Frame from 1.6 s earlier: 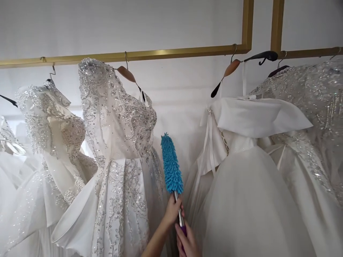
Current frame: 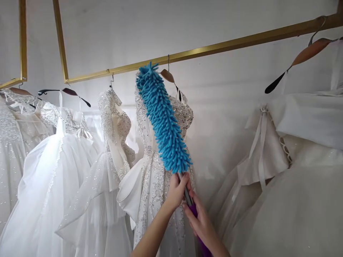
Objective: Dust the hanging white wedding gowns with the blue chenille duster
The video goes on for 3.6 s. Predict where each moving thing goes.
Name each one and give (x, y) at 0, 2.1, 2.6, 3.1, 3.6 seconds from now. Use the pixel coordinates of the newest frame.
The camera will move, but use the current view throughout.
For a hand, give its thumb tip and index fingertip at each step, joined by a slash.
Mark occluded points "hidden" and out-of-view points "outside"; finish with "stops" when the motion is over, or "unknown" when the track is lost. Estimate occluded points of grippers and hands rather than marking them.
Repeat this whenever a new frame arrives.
blue chenille duster with purple handle: (175, 156) (99, 178) (80, 166) (80, 164) (82, 163)
left hand: (189, 174)/(188, 183) (94, 188)/(97, 195) (82, 175)/(84, 185) (79, 168)/(85, 171) (87, 158)/(91, 162)
right hand: (183, 204)/(182, 190) (85, 221)/(97, 212) unknown

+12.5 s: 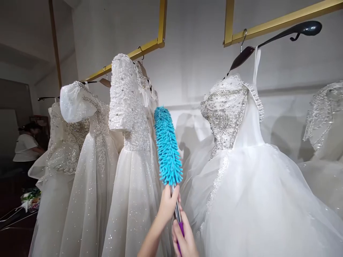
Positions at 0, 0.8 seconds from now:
blue chenille duster with purple handle: (172, 173) (169, 153)
left hand: (180, 186)/(177, 193) (172, 155)/(172, 157)
right hand: (174, 221)/(176, 207) (165, 171)/(166, 169)

